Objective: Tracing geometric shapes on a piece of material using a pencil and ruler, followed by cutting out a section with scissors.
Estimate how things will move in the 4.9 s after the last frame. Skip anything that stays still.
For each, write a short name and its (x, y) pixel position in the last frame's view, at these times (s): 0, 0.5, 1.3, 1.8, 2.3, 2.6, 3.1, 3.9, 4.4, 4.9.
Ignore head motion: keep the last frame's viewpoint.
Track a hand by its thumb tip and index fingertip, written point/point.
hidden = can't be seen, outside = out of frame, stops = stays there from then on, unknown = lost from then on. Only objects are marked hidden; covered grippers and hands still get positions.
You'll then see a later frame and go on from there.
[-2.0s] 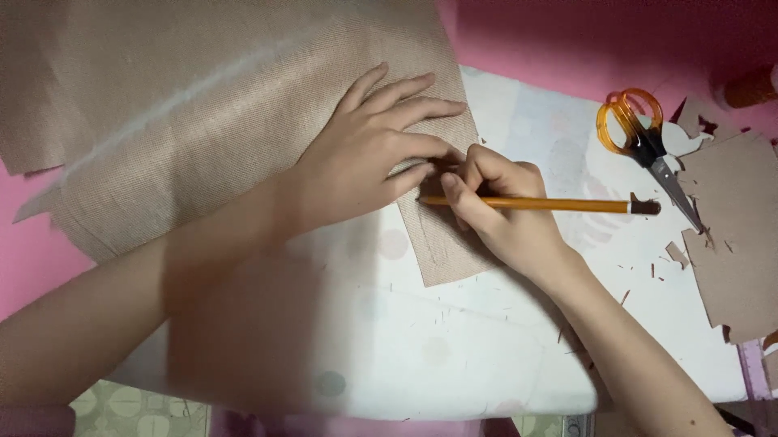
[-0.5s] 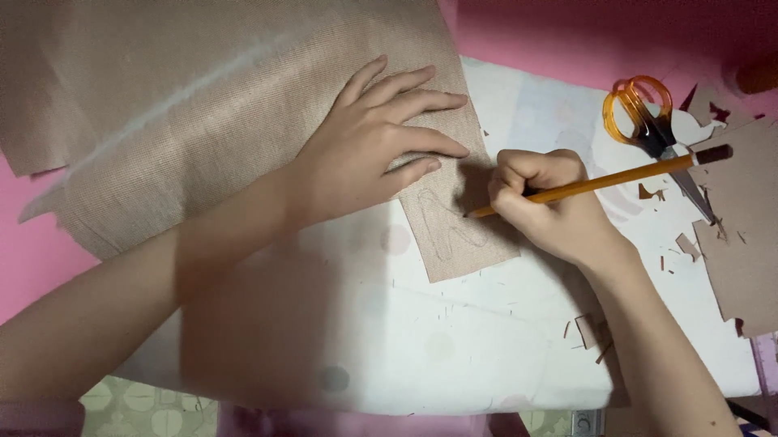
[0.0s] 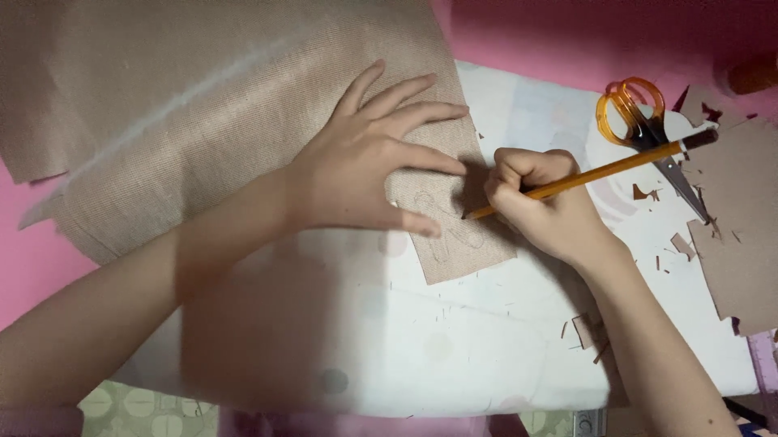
orange pencil: (590, 177) (591, 173) (577, 156) (585, 158) (602, 168) (623, 131) stops
left hand: (435, 230)/(465, 172) (431, 246)/(466, 179) (427, 246)/(464, 178) (426, 246)/(463, 178) (430, 248)/(468, 173) (430, 246)/(471, 164) (421, 255)/(471, 156) stops
right hand: (492, 186)/(531, 200) (489, 178)/(527, 198) (481, 157)/(513, 186) (488, 141)/(516, 176) (506, 170)/(536, 190) (556, 138)/(594, 151) (568, 122)/(603, 143) stops

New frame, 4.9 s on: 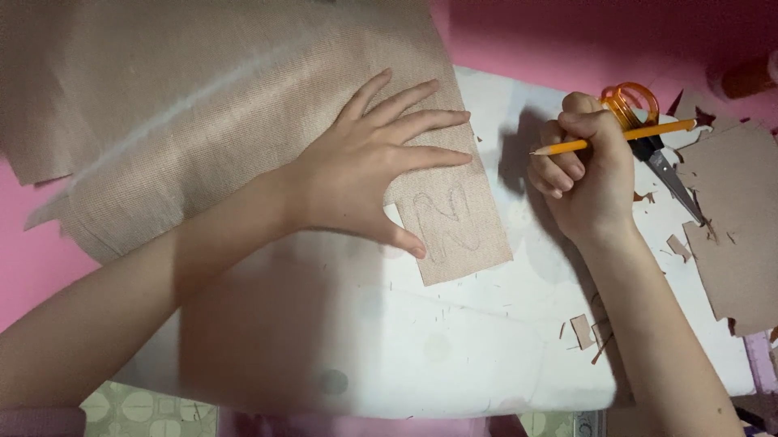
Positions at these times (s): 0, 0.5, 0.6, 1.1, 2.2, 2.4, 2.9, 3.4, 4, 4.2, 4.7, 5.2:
orange pencil: (615, 137) (587, 165) (565, 177) (557, 186) (557, 203) (559, 198) (574, 184) (609, 165) (567, 196) (569, 191) (657, 141) (646, 149)
left hand: (418, 260)/(470, 160) (416, 258)/(463, 161) (415, 259)/(461, 164) (415, 259)/(459, 167) (414, 259)/(463, 164) (414, 258)/(464, 163) (414, 259)/(461, 165) (416, 261)/(466, 162) (413, 260)/(465, 162) (415, 261)/(463, 163) (417, 264)/(467, 144) (414, 261)/(465, 146)
right hand: (562, 124)/(594, 146) (488, 156)/(528, 187) (471, 172)/(507, 202) (461, 174)/(495, 205) (466, 190)/(497, 209) (471, 189)/(500, 208) (475, 176)/(509, 208) (511, 168)/(544, 193) (474, 199)/(511, 218) (484, 213)/(521, 218) (604, 112)/(622, 137) (562, 121)/(593, 149)

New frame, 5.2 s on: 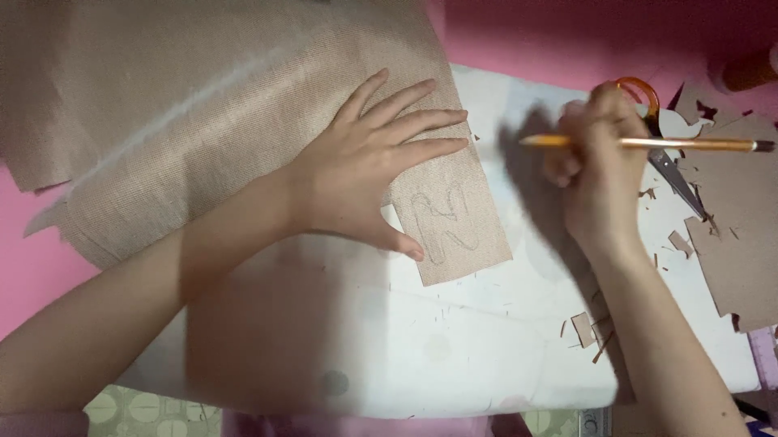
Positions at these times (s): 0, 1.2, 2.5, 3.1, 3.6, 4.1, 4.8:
orange pencil: (647, 143) (571, 176) (625, 146) (462, 294) (587, 233) (643, 163) (642, 229)
large brown sheet of material: (248, 113) (248, 113) (248, 113) (235, 109) (258, 161) (199, 211) (214, 200)
left hand: (415, 260)/(465, 144) (417, 261)/(465, 143) (419, 262)/(466, 144) (324, 134)/(361, 109) (321, 279)/(324, 202) (364, 369)/(381, 293) (431, 199)/(433, 108)
right hand: (561, 117)/(593, 145) (484, 209)/(520, 215) (555, 108)/(580, 147) (405, 285)/(426, 257) (543, 204)/(560, 199) (608, 119)/(647, 122) (595, 178)/(553, 183)

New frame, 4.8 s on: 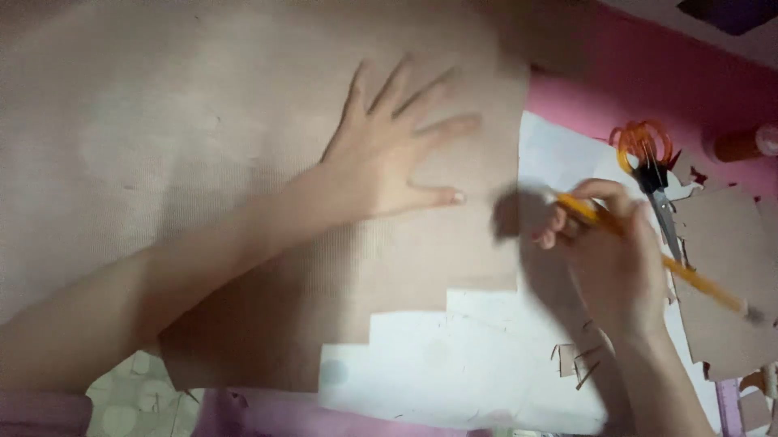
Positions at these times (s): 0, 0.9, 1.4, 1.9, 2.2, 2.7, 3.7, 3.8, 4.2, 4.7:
orange pencil: (652, 255) (563, 250) (554, 252) (561, 255) (564, 256) (571, 261) (573, 265) (577, 255) (566, 243) (562, 241)
large brown sheet of material: (255, 170) (287, 182) stops
left hand: (459, 204)/(476, 122) (459, 195)/(470, 109) stops
right hand: (615, 205)/(575, 205) (485, 208)/(513, 233) (478, 206)/(505, 230) (479, 215)/(511, 236) (479, 219)/(511, 240) (481, 230)/(516, 248) (475, 252)/(514, 260) (479, 244)/(511, 261) (483, 203)/(510, 228) (478, 201)/(506, 227)

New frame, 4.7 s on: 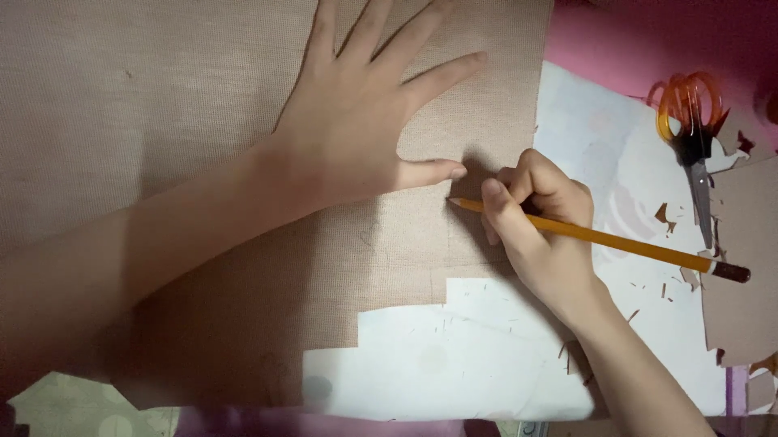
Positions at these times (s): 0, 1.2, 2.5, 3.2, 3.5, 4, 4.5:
orange pencil: (598, 237) (624, 236) (640, 209) (645, 212) (643, 212) (642, 220) (639, 219)
right hand: (489, 182)/(524, 217) (514, 184)/(551, 213) (532, 182)/(577, 212) (546, 174)/(581, 206) (544, 186)/(579, 219) (530, 212)/(574, 232) (520, 220)/(571, 235)

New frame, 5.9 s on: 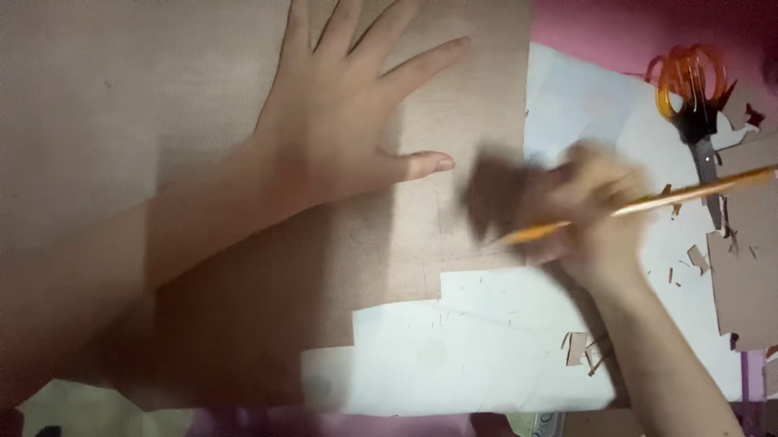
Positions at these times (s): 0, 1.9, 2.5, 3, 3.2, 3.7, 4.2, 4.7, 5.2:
orange pencil: (638, 206) (624, 190) (731, 413) (694, 397) (675, 388) (550, 366) (710, 263) (587, 232) (585, 243)
translucent purple ruler: (752, 376) (752, 376) (726, 370) (607, 254) (555, 203) (432, 232) (423, 246) (433, 251) (433, 250)
left hand: (447, 169)/(463, 42) (463, 387)/(456, 404) (458, 319)/(475, 291) (481, 376)/(504, 386) (479, 317)/(490, 272) (465, 306)/(429, 224) (422, 312)/(434, 210) (446, 320)/(436, 209) (446, 321)/(438, 209)
right hand: (557, 182)/(580, 230) (597, 129)/(597, 105) (708, 367)/(766, 392) unknown

